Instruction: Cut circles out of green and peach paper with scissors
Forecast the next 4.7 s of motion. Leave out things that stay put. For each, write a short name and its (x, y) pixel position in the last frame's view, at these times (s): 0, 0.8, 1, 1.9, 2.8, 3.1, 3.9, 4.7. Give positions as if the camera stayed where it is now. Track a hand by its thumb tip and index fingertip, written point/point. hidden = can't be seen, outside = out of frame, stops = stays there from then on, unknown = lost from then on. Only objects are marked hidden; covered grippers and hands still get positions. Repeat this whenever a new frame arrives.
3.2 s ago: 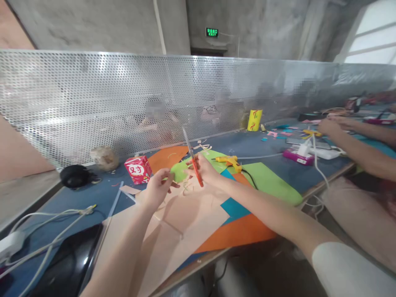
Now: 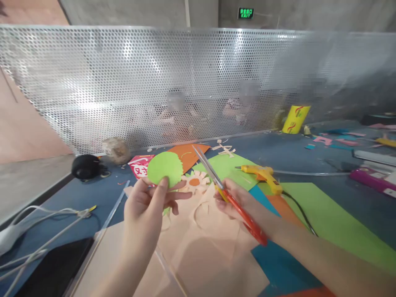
red and yellow handled scissors: (223, 191) (224, 189) (221, 201) (222, 192) (232, 179) (231, 183) (222, 205) (220, 209)
green paper circle: (165, 169) (209, 218) (217, 231) (195, 191) (207, 192) (212, 198) (178, 182) (172, 189)
left hand: (171, 176)/(165, 181) (211, 210)/(210, 221) (209, 230)/(208, 243) (193, 190)/(185, 196) (208, 201)/(206, 218) (211, 202)/(206, 224) (192, 191)/(187, 192) (182, 188)/(184, 202)
right hand: (205, 206)/(222, 199) (208, 217)/(220, 193) (208, 224)/(220, 197) (209, 207)/(218, 194) (213, 196)/(224, 187) (209, 200)/(224, 186) (205, 218)/(213, 206) (207, 213)/(219, 213)

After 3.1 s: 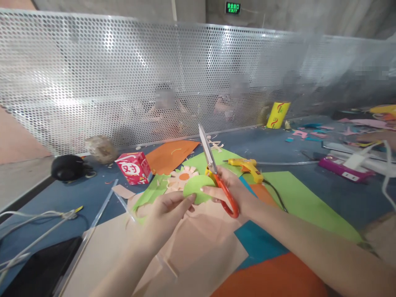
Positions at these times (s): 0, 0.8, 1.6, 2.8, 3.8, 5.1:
red and yellow handled scissors: (216, 175) (208, 195) (207, 198) (207, 197) (208, 194) (211, 190)
green paper circle: (199, 189) (166, 176) (160, 183) (159, 180) (166, 174) (169, 171)
left hand: (198, 193)/(194, 213) (179, 183)/(175, 185) (170, 181)/(172, 194) (165, 180)/(172, 190) (167, 176)/(166, 185) (167, 178)/(165, 185)
right hand: (196, 190)/(211, 178) (193, 208)/(201, 197) (195, 203)/(206, 203) (191, 211)/(207, 202) (190, 210)/(208, 201) (193, 200)/(211, 197)

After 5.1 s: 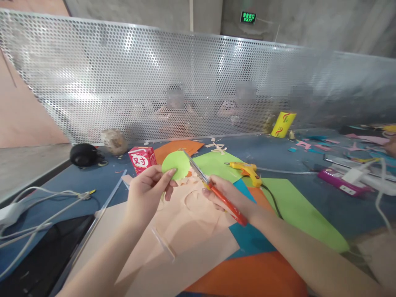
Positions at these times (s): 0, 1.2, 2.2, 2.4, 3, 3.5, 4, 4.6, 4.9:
green paper circle: (176, 165) (167, 163) (172, 166) (173, 167) (167, 166) (171, 170) (167, 166) (172, 166) (172, 166)
left hand: (173, 171)/(172, 177) (169, 163)/(165, 168) (174, 168)/(167, 174) (176, 168)/(168, 174) (174, 167)/(168, 168) (182, 174)/(176, 173) (172, 165)/(167, 166) (181, 173)/(176, 173) (180, 172)/(176, 174)

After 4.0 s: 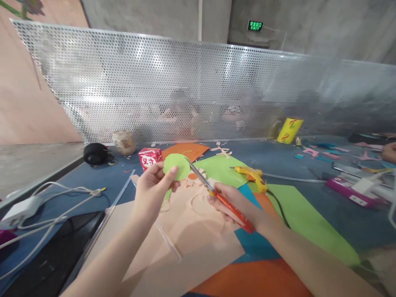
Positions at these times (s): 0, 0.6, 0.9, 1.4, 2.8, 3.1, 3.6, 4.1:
green paper circle: (176, 167) (181, 167) (181, 168) (182, 168) (183, 166) (183, 166) (181, 164) (185, 169)
left hand: (182, 166)/(177, 167) (189, 174)/(185, 175) (189, 174)/(184, 175) (189, 175)/(185, 177) (191, 173)/(185, 181) (191, 172)/(185, 181) (187, 170)/(183, 178) (195, 177)/(189, 184)

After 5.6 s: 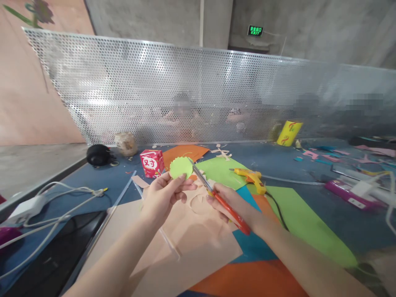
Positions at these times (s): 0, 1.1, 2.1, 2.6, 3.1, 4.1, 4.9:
left hand: (189, 175)/(184, 176) (195, 178)/(189, 183) (186, 175)/(181, 179) (186, 172)/(178, 178) (186, 171)/(182, 177) (190, 178)/(182, 189) (190, 174)/(183, 183)

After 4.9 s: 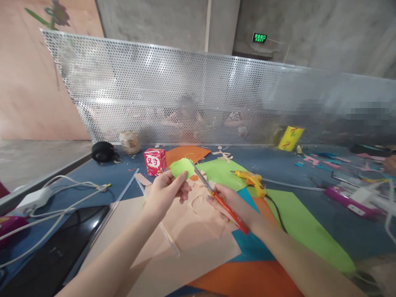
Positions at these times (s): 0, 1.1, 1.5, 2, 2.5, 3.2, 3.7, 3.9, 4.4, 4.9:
red and yellow handled scissors: (212, 192) (212, 192) (213, 193) (213, 193) (213, 193) (214, 192) (214, 193) (213, 193) (218, 184) (219, 184)
green paper circle: (182, 169) (182, 166) (184, 168) (184, 169) (184, 169) (183, 170) (184, 171) (185, 171) (181, 169) (195, 181)
left hand: (192, 172)/(186, 181) (186, 167)/(181, 178) (188, 170)/(183, 181) (188, 171)/(182, 177) (188, 169)/(182, 173) (186, 168)/(180, 173) (185, 171)/(180, 175) (185, 171)/(181, 175) (181, 168)/(176, 172) (203, 188)/(202, 189)
right hand: (200, 198)/(216, 201) (199, 199)/(217, 201) (203, 198)/(216, 201) (202, 199)/(216, 201) (202, 198)/(215, 201) (202, 199)/(217, 201) (202, 199)/(216, 201) (202, 200)/(217, 201) (205, 187)/(220, 193) (205, 180)/(210, 178)

